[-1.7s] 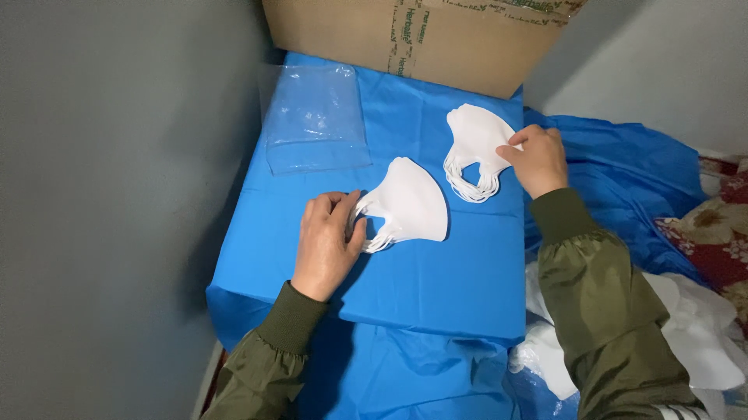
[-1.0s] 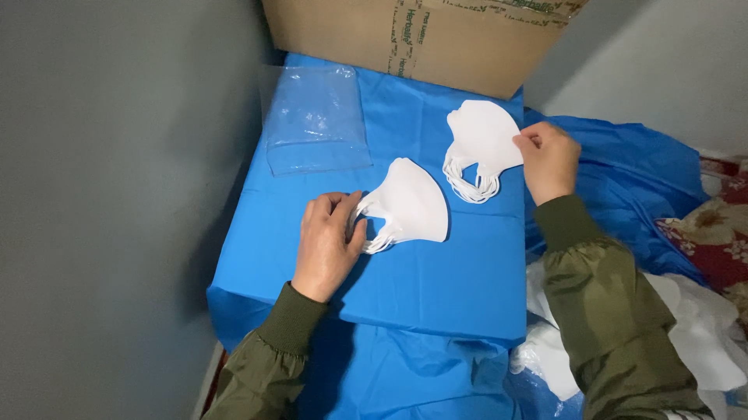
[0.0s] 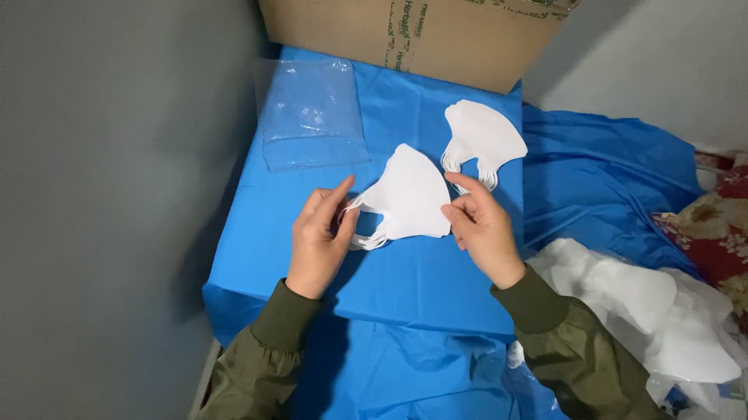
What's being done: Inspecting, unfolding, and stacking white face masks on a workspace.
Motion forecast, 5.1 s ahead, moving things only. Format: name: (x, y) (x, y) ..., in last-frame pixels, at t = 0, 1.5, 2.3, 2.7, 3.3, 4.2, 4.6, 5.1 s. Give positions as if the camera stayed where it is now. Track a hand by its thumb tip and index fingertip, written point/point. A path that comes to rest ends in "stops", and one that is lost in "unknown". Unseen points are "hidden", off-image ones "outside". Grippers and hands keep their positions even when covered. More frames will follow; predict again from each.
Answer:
white face mask: (485, 134) (481, 132) (481, 126) (486, 118) (410, 181) (406, 196) stops
left hand: (352, 211)/(350, 178) (362, 215)/(355, 190) (370, 213)/(351, 185) (373, 215)/(353, 182) (354, 214)/(336, 169) (354, 221)/(357, 193) (359, 213)/(352, 187) (358, 212)/(351, 188)
right hand: (448, 210)/(448, 179) (502, 146)/(520, 128) (501, 145)/(516, 135) (520, 120)/(526, 117) (441, 200)/(454, 151) (433, 210)/(428, 187) (487, 164)/(491, 144) (503, 147)/(518, 130)

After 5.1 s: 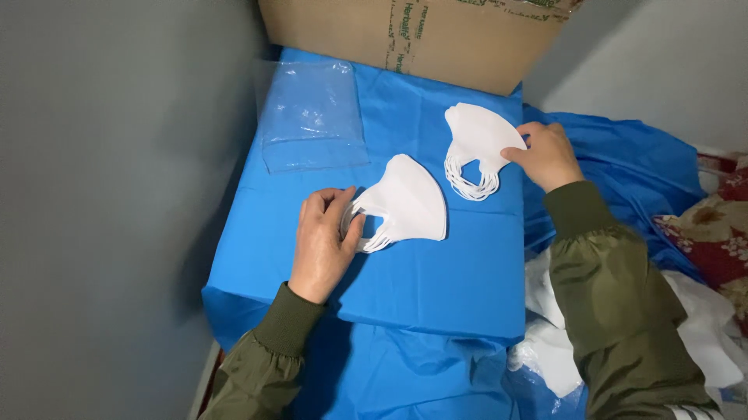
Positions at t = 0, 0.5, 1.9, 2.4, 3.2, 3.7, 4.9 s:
white face mask: (483, 135) (483, 134) (481, 135) (479, 135) (404, 182) (410, 198) (414, 200)
right hand: (505, 150)/(519, 133) (507, 149)/(520, 125) (497, 151)/(512, 135) (498, 151)/(504, 149) (430, 199)/(430, 188) (439, 214)/(431, 198) (497, 156)/(507, 135)

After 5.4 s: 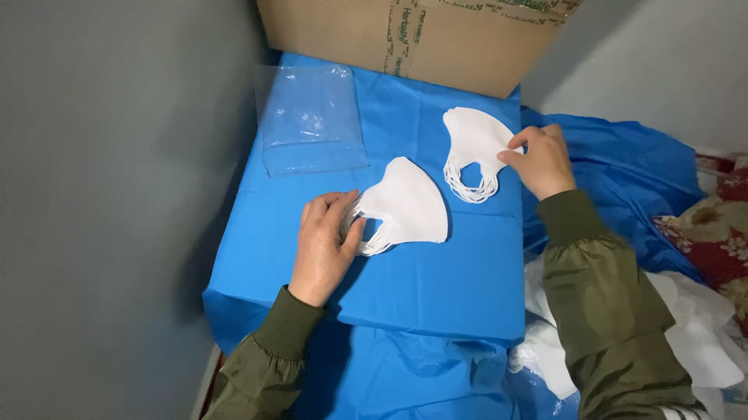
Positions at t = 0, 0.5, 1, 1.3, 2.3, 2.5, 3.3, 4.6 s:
white face mask: (479, 139) (478, 138) (454, 131) (421, 157) (403, 201) (404, 201) (411, 203) hidden
white face mask: hidden hidden hidden (483, 140) (483, 140) (483, 140) (477, 139) (405, 186)
left hand: (360, 219)/(357, 194) (361, 220)/(358, 195) (368, 219)/(362, 194) (370, 230)/(350, 175) (357, 224)/(358, 194) (351, 224)/(357, 197) (361, 220)/(352, 190) (358, 220)/(345, 179)
right hand: (504, 153)/(512, 148) (503, 157)/(508, 155) (485, 158)/(482, 138) (474, 181)/(461, 163) (434, 228)/(426, 206) (435, 233)/(427, 210) (500, 150)/(509, 142) (428, 211)/(431, 205)

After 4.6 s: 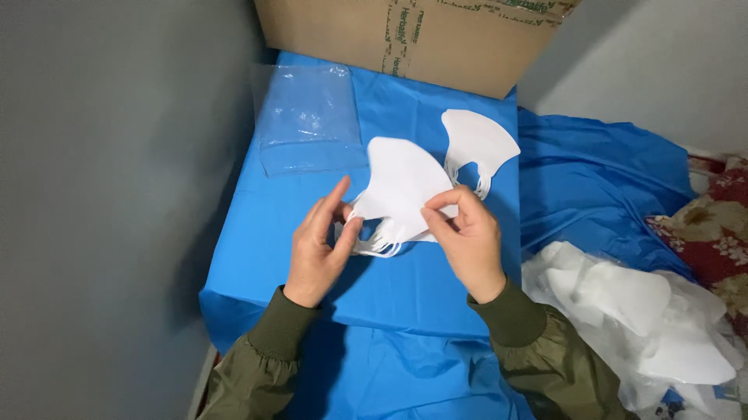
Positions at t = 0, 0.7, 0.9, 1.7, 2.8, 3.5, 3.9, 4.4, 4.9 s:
white face mask: (404, 187) (405, 201) (404, 202) (409, 202) hidden hidden hidden hidden hidden
white face mask: (479, 140) (479, 140) (479, 140) (475, 139) (390, 187) (410, 195) (405, 201) stops
left hand: (357, 220)/(344, 179) (356, 219)/(355, 192) (351, 223)/(356, 196) (357, 220)/(354, 193) (369, 237)/(350, 183) (355, 217)/(344, 177) (355, 216)/(348, 185) (359, 221)/(353, 196) (360, 219)/(350, 192)
right hand: (426, 212)/(430, 206) (430, 220)/(425, 200) (428, 226)/(425, 206) (500, 151)/(509, 144) (423, 210)/(431, 207) (444, 214)/(437, 197) (433, 226)/(430, 203) (446, 220)/(442, 196) (492, 149)/(509, 129)

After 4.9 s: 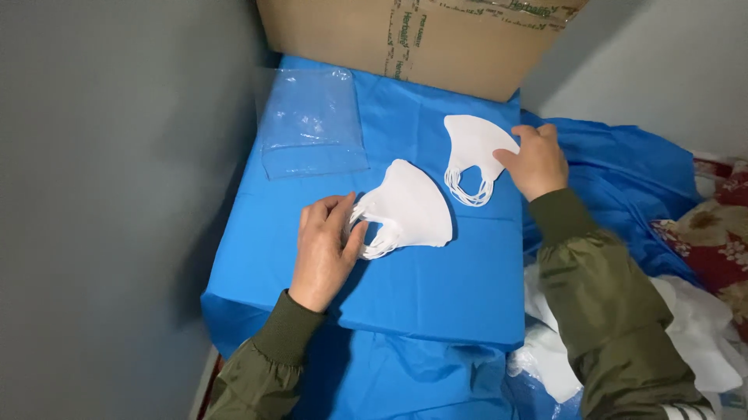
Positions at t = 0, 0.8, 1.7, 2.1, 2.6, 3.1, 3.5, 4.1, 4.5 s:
white face mask: (477, 145) (476, 144) (413, 195) (411, 202) (407, 205) (414, 206) stops
left hand: (363, 222)/(353, 196) (362, 224)/(354, 196) (357, 223)/(333, 176) (351, 215)/(351, 188) (357, 224)/(364, 200) (361, 218)/(358, 196) stops
right hand: (496, 152)/(514, 132) (502, 156)/(505, 154) (448, 205)/(437, 191) (440, 217)/(432, 202) (438, 227)/(433, 206) (492, 154)/(499, 136) (493, 148)/(506, 134) (492, 149)/(504, 141) (494, 148)/(508, 126)

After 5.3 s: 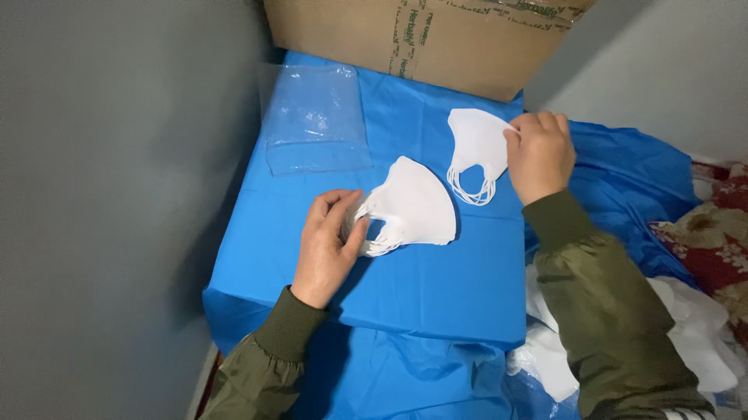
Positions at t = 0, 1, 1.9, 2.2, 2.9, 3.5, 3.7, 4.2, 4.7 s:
white face mask: (480, 139) (423, 204) (419, 203) (419, 203) (419, 203) (419, 203) hidden hidden hidden
white face mask: hidden (483, 142) (483, 142) (483, 142) (480, 139) (471, 132) (426, 178) (418, 194) (417, 199)
left hand: (364, 218)/(361, 192) (381, 238)/(349, 175) (362, 223)/(363, 197) (364, 221)/(362, 197) (363, 221)/(362, 198) (377, 222)/(353, 171) (380, 237)/(344, 170) (355, 213)/(349, 178) (362, 218)/(360, 187)
right hand: (511, 131)/(517, 132) (461, 213)/(457, 188) (454, 194)/(449, 179) (499, 147)/(510, 124) (498, 145)/(507, 131) (512, 135)/(512, 125) (470, 192)/(469, 167) (451, 210)/(454, 179) (449, 210)/(444, 185)

